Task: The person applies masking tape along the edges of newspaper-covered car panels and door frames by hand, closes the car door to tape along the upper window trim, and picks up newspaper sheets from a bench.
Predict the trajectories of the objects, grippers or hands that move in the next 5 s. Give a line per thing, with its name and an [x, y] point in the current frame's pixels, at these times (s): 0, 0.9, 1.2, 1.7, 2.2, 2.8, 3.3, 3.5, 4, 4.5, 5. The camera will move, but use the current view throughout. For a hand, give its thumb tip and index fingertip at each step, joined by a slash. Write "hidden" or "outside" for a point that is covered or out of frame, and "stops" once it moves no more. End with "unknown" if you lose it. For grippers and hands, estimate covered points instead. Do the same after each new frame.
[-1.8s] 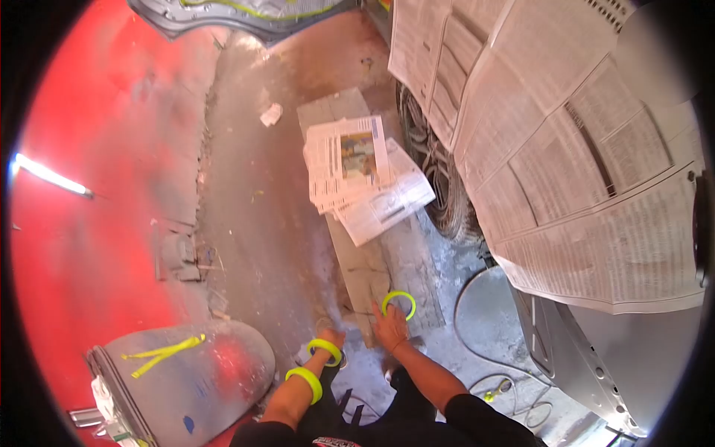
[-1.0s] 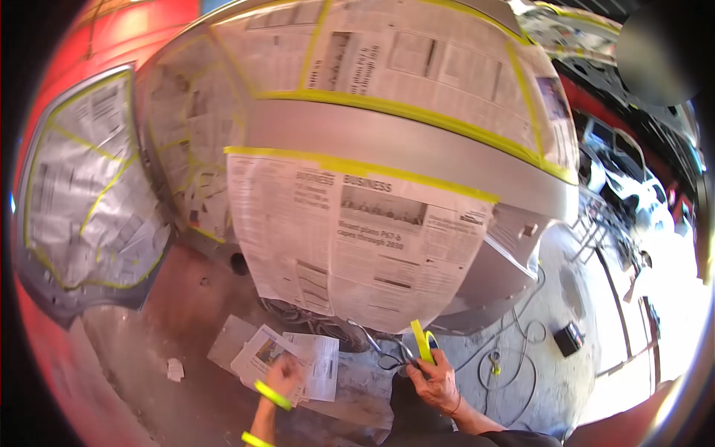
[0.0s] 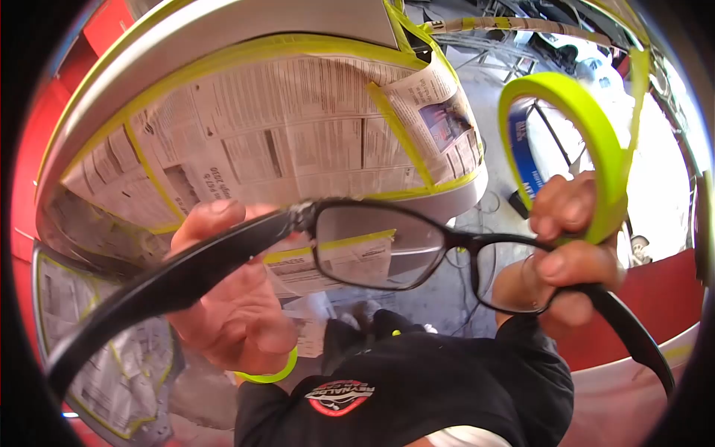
yellow-green masking tape roll: [564, 162] [469, 120] [668, 301] hidden [474, 134] [452, 140] [452, 163] [451, 154] [526, 57] [514, 48] [485, 41]
black-framed eyeglasses: [452, 246] [262, 294] hidden hidden hidden hidden hidden hidden hidden hidden hidden
left hand: [299, 344]/[181, 266] [148, 298]/[97, 270] unknown
right hand: [566, 337]/[549, 266] outside/[439, 317] unknown

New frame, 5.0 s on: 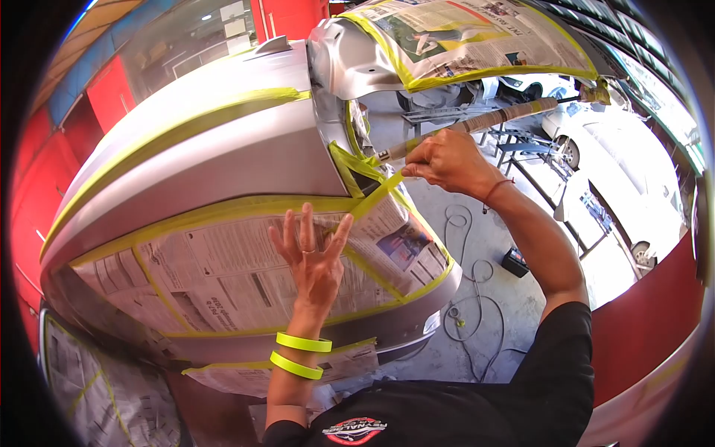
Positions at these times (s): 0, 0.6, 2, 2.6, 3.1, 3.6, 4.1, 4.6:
yellow-green masking tape roll: [422, 168] hidden [481, 265] [482, 305] [452, 302] [440, 302] [452, 316] [413, 281]
left hand: [329, 238]/[346, 218] [389, 213]/[393, 183] [401, 210]/[405, 174] [404, 237]/[398, 187] [346, 270]/[341, 235] unknown
right hand: [406, 174]/[414, 168] [400, 169]/[409, 168] [472, 258]/[472, 259] [488, 292]/[486, 297] [460, 285]/[453, 281] [443, 290]/[438, 281] [447, 308]/[465, 269] [407, 298]/[427, 249]

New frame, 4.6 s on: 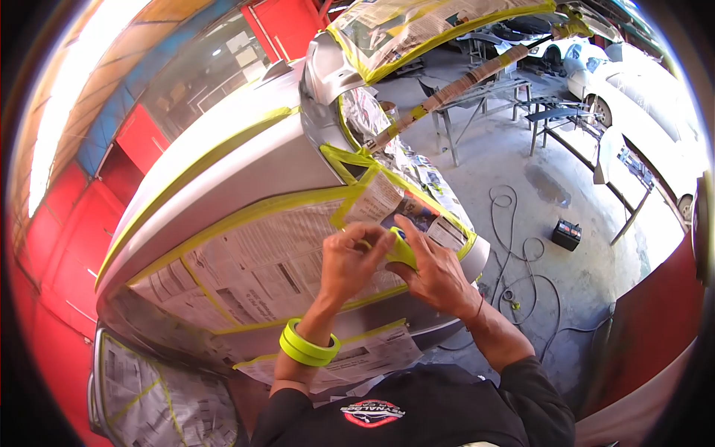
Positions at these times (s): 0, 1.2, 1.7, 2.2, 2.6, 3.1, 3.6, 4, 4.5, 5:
yellow-green masking tape roll: [398, 248] hidden [405, 224] [402, 253] [441, 237] [390, 161] [379, 168] [408, 160] [404, 161] [383, 178]
left hand: [389, 237]/[384, 233] [339, 147]/[322, 124] [354, 172]/[334, 130] [366, 177]/[344, 137] [359, 176]/[350, 145] [372, 140]/[366, 147] [353, 142]/[344, 132] [337, 159]/[329, 135] [345, 152]/[340, 138] [358, 145]/[355, 137]
right hand: [394, 265]/[401, 215] [379, 200]/[377, 197] [380, 199]/[379, 196] [377, 236]/[372, 236] [420, 211]/[411, 194] [389, 173]/[387, 131] [379, 167]/[371, 145] [414, 141]/[412, 128] [408, 151]/[405, 126] [385, 169]/[380, 149]

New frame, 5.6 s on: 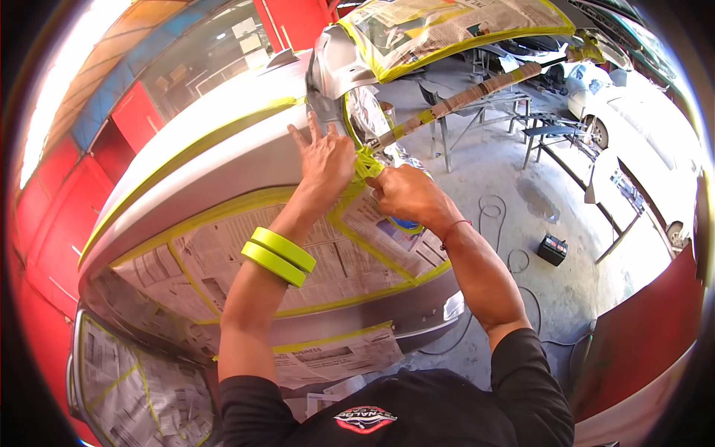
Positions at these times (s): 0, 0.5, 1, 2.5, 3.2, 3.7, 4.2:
yellow-green masking tape roll: [406, 219] [405, 220] [407, 221] [439, 211] [401, 169] [386, 180] [413, 207]
left hand: [350, 157]/[346, 152] [351, 158]/[344, 145] [357, 174]/[342, 125] [357, 156]/[335, 119] [392, 158]/[382, 167] [366, 150]/[359, 148] [362, 158]/[358, 154]
right hand: [385, 196]/[372, 188] [385, 198]/[381, 194] [382, 196]/[379, 194] [424, 190]/[415, 179] [402, 179]/[399, 145] [386, 173]/[380, 147] [397, 185]/[383, 178]

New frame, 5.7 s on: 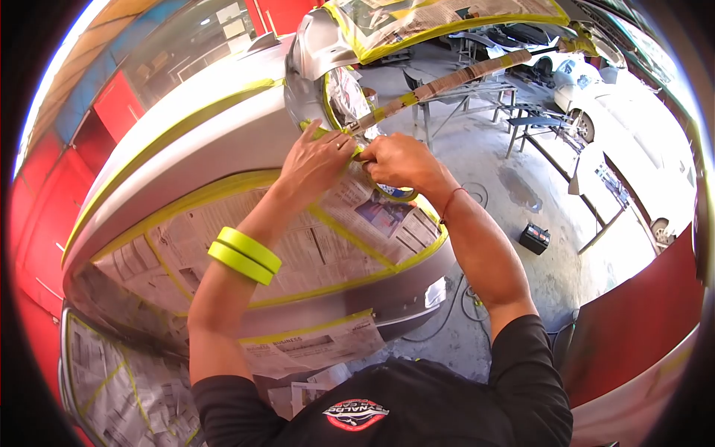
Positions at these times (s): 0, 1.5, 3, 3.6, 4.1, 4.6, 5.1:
yellow-green masking tape roll: [395, 187] [465, 315] [431, 282] [437, 290] [437, 270] [435, 238] [403, 199]
left hand: [346, 153]/[351, 145] [407, 245]/[417, 235] [391, 263]/[398, 257] [387, 266]/[397, 259] [359, 292]/[366, 288] [345, 321]/[346, 315] [362, 331]/[364, 326]
right hand: [374, 168]/[363, 163] [453, 313]/[454, 306] [400, 275]/[421, 272] [409, 279]/[437, 273] [402, 271]/[414, 270] [392, 261]/[405, 246] [343, 222]/[363, 191]

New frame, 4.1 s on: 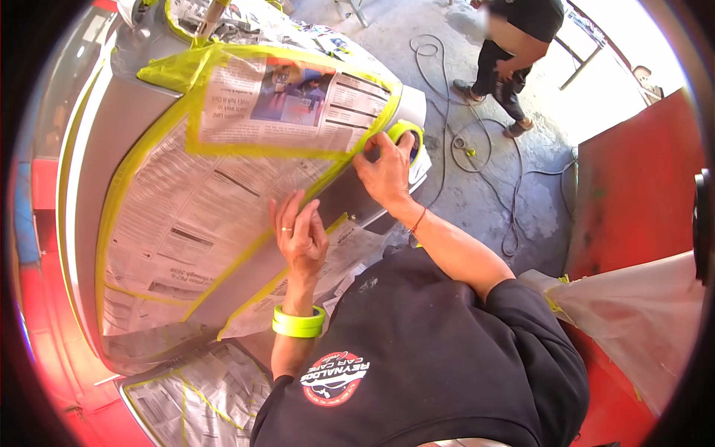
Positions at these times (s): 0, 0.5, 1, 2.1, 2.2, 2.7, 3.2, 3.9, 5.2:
yellow-green masking tape roll: [402, 141] [380, 102] [299, 71] [448, 112] [440, 110] [416, 115] [291, 108] [109, 191] [290, 326]
left hand: [312, 210]/[317, 202] [318, 247]/[315, 240] [343, 249]/[343, 242] [340, 295]/[335, 279] [336, 298]/[332, 282] [329, 297]/[324, 283] [329, 300]/[324, 290] [328, 307]/[321, 300] [382, 349]/[388, 348]
right hand: [358, 159]/[373, 151] [336, 152]/[342, 128] [239, 144]/[234, 94] [418, 116]/[416, 92] [406, 119]/[407, 96] [409, 99]/[403, 92] [248, 140]/[246, 105] [122, 222]/[113, 197] [307, 343]/[308, 330]

